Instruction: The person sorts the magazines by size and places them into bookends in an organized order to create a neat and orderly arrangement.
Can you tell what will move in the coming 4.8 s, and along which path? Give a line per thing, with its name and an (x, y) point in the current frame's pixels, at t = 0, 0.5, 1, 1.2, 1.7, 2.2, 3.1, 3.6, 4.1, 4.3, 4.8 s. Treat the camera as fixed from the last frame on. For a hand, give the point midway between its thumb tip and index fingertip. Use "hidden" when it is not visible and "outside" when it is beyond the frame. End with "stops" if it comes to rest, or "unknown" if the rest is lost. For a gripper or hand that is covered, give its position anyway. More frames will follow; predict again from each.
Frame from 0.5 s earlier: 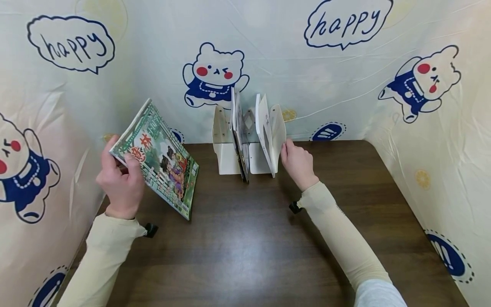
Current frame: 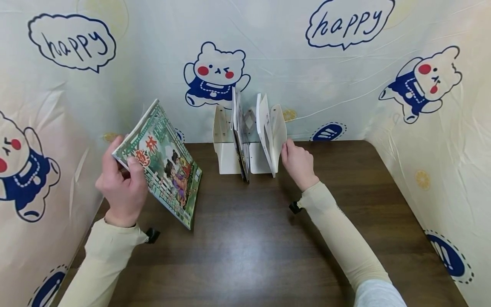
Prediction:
green illustrated magazine: (163, 164) (169, 169) (174, 174) (176, 175) (194, 172) (204, 159) (211, 140) (211, 133) (213, 130) stops
left hand: (116, 148) (120, 158) (124, 164) (127, 165) (147, 160) (168, 140) (186, 126) (191, 124) (194, 123) (194, 124) (198, 127)

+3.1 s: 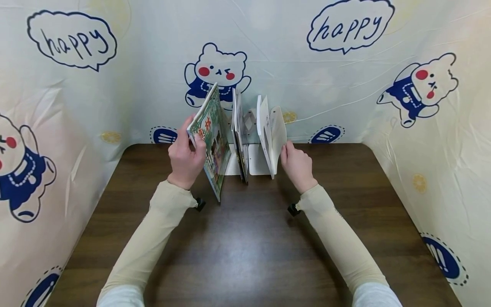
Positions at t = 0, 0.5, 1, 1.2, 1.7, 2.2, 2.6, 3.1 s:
green illustrated magazine: (212, 141) (212, 134) (214, 131) (213, 130) (216, 129) (218, 130) (218, 135) (216, 135)
left hand: (187, 126) (192, 124) (195, 123) (195, 124) (199, 128) (200, 131) stops

